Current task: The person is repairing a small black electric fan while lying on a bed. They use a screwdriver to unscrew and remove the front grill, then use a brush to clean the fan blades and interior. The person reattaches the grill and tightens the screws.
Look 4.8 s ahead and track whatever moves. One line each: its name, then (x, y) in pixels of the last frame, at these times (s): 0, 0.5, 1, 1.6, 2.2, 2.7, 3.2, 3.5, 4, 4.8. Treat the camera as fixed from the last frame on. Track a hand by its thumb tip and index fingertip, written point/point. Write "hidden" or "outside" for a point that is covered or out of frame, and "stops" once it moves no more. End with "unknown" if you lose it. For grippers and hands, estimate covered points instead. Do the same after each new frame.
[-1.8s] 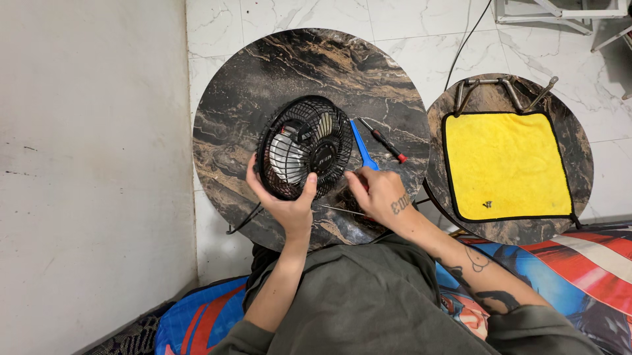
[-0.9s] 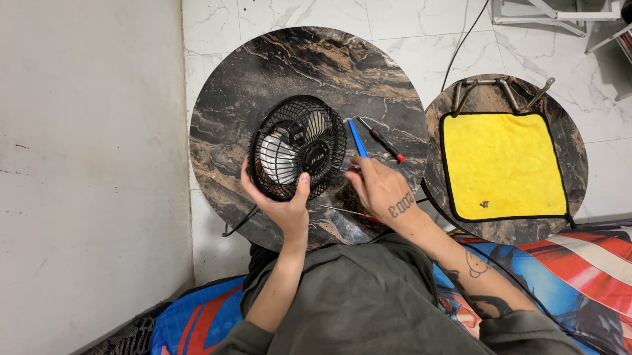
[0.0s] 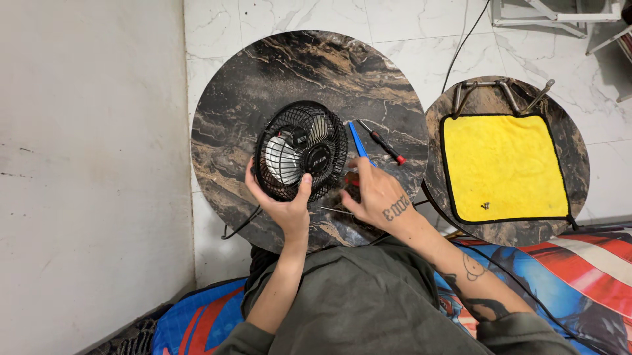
left hand: (306, 173)/(256, 157) (311, 174)/(261, 156) (309, 173)/(259, 157) (305, 173)/(256, 159) (309, 174)/(261, 161) (291, 164)/(269, 157) (286, 149)/(274, 145) (290, 149)/(274, 144) stops
right hand: (346, 186)/(355, 168) (343, 181)/(360, 178) (353, 184)/(361, 172) (350, 183)/(360, 165) (345, 178)/(364, 176) (351, 177)/(354, 164) (335, 182)/(337, 161) (348, 185)/(330, 162) (338, 183)/(351, 168) (342, 182)/(366, 177)

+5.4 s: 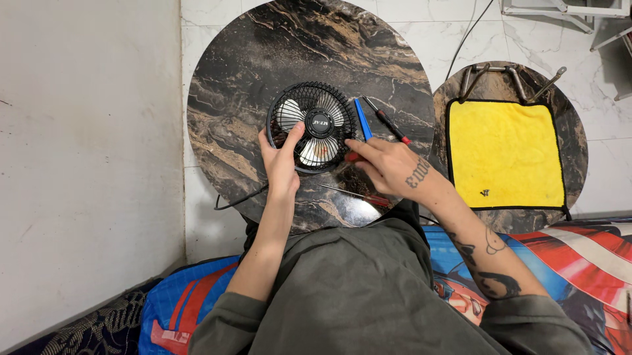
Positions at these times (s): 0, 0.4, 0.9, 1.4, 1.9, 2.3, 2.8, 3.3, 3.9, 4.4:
small black electric fan: (311, 127) (311, 128) (311, 126) (309, 126) (325, 136) (318, 137) (315, 135) (314, 138) (289, 136) (294, 136)
stubby red and brown screwdriver: (353, 157) (355, 153) (351, 156) (355, 164) (361, 172) (356, 173) (353, 167) (355, 166) (357, 170) (355, 164)
left hand: (298, 126)/(279, 119) (297, 126)/(279, 119) (298, 125)/(279, 119) (304, 135)/(271, 122) (334, 162)/(285, 129) (323, 161)/(275, 142) (324, 169)/(275, 134) (323, 176)/(273, 139) (294, 171)/(265, 147) (303, 174)/(266, 148)
right hand: (357, 168)/(353, 144) (343, 160)/(356, 141) (355, 168)/(354, 156) (348, 170)/(363, 163) (357, 180)/(362, 166) (354, 178)/(361, 170) (346, 172)/(358, 163) (353, 159)/(348, 167) (351, 177)/(358, 155) (355, 174)/(362, 155)

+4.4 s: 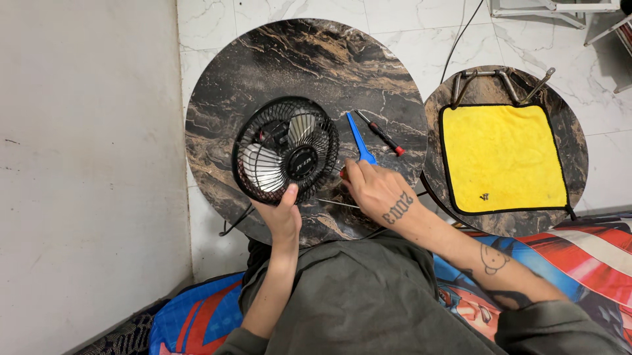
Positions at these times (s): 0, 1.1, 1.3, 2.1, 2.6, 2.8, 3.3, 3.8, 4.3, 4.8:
small black electric fan: (285, 150) (296, 151) (290, 145) (312, 161) (310, 135) (306, 137) (294, 134) (301, 147) (312, 168) (317, 166)
stubby red and brown screwdriver: (345, 174) (344, 181) (351, 188) (362, 130) (368, 130) (365, 132) (372, 189) (401, 181) (521, 213) (511, 216)
left hand: (295, 186)/(258, 163) (306, 182)/(259, 151) (290, 172)/(253, 136) (295, 139)/(298, 124) (312, 161)/(280, 143) (305, 165)/(281, 144) (297, 163)/(268, 143) (291, 170)/(266, 143) (287, 164)/(288, 144) (291, 158)/(292, 141)
right hand: (346, 184)/(351, 164) (337, 177)/(338, 181) (357, 180)/(351, 189) (340, 140)/(351, 129) (354, 124)/(358, 131) (373, 124)/(361, 129) (360, 192)/(366, 177) (395, 183)/(401, 171) (513, 205)/(516, 206) (502, 208)/(505, 201)

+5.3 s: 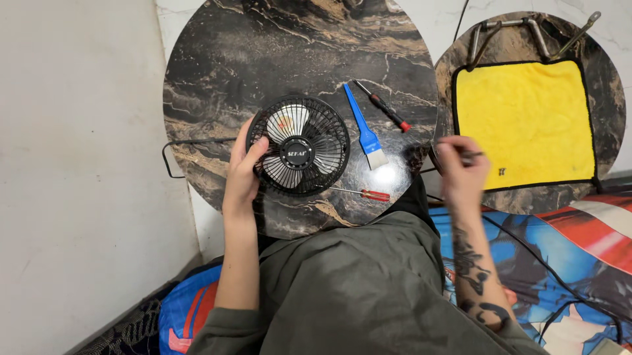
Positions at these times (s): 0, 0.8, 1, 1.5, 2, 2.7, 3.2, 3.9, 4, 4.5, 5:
small black electric fan: (298, 145) (295, 151) (295, 151) (295, 153) (295, 155) (295, 159) (293, 158) (294, 158) (294, 158) (295, 157) (285, 154)
stubby red and brown screwdriver: (466, 156) (361, 118) (363, 119) (361, 123) (359, 118) (359, 117) (360, 118) (357, 116) (356, 117) (355, 118) (369, 137)
left hand: (264, 139)/(264, 116) (266, 144)/(265, 118) (266, 143)/(264, 117) (267, 144)/(266, 119) (269, 147)/(269, 121) (273, 152)/(270, 123) (271, 149)/(269, 122) (273, 156)/(265, 122) (278, 161)/(265, 123) (280, 161)/(266, 123) (278, 168)/(246, 126)
right hand: (442, 146)/(443, 144) (339, 119)/(339, 112) (340, 120)/(340, 113) (338, 124)/(339, 117) (340, 130)/(340, 125) (345, 131)/(342, 123) (343, 130)/(340, 122) (340, 130)/(336, 120) (341, 129)/(336, 118) (340, 127)/(335, 118) (363, 141)/(361, 116)

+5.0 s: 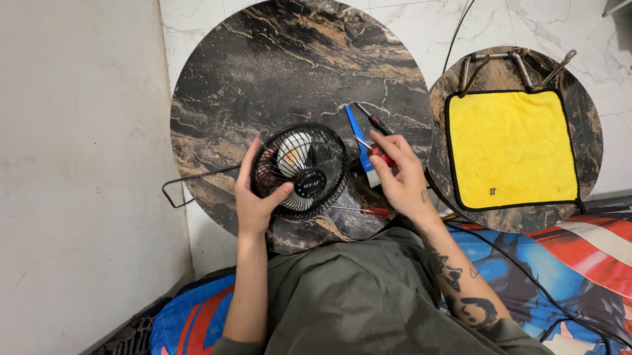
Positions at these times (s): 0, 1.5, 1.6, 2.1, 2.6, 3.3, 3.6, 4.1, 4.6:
small black electric fan: (299, 170) (295, 169) (296, 169) (296, 167) (295, 167) (301, 177) (307, 181) (314, 168) (310, 167)
stubby red and brown screwdriver: (380, 155) (357, 153) (356, 153) (358, 147) (352, 150) (355, 162) (353, 163) (368, 154) (360, 152)
left hand: (292, 183)/(262, 141) (294, 190)/(258, 147) (295, 191)/(259, 147) (299, 196)/(254, 154) (299, 196)/(252, 155) (300, 202)/(273, 141) (313, 192)/(281, 148) (323, 176)/(305, 126) (328, 175)/(311, 125)
right hand: (374, 159)/(373, 135) (348, 153)/(359, 142) (347, 154)/(358, 142) (345, 155)/(357, 140) (348, 151)/(358, 140) (347, 165)/(357, 153) (347, 166)/(357, 155) (362, 158)/(372, 147) (353, 156)/(361, 144)

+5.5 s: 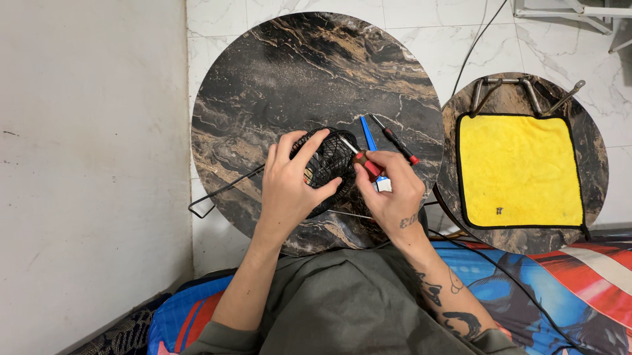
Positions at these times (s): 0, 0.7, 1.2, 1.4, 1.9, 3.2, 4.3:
stubby red and brown screwdriver: (365, 162) (366, 158) (362, 162) (361, 158) (362, 157) (356, 157) (360, 150)
right hand: (357, 165)/(370, 151) (357, 164)/(374, 153) (361, 170)/(367, 149) (364, 165)/(371, 144) (360, 169)/(373, 152) (369, 147)/(361, 148) (367, 143)/(370, 141)

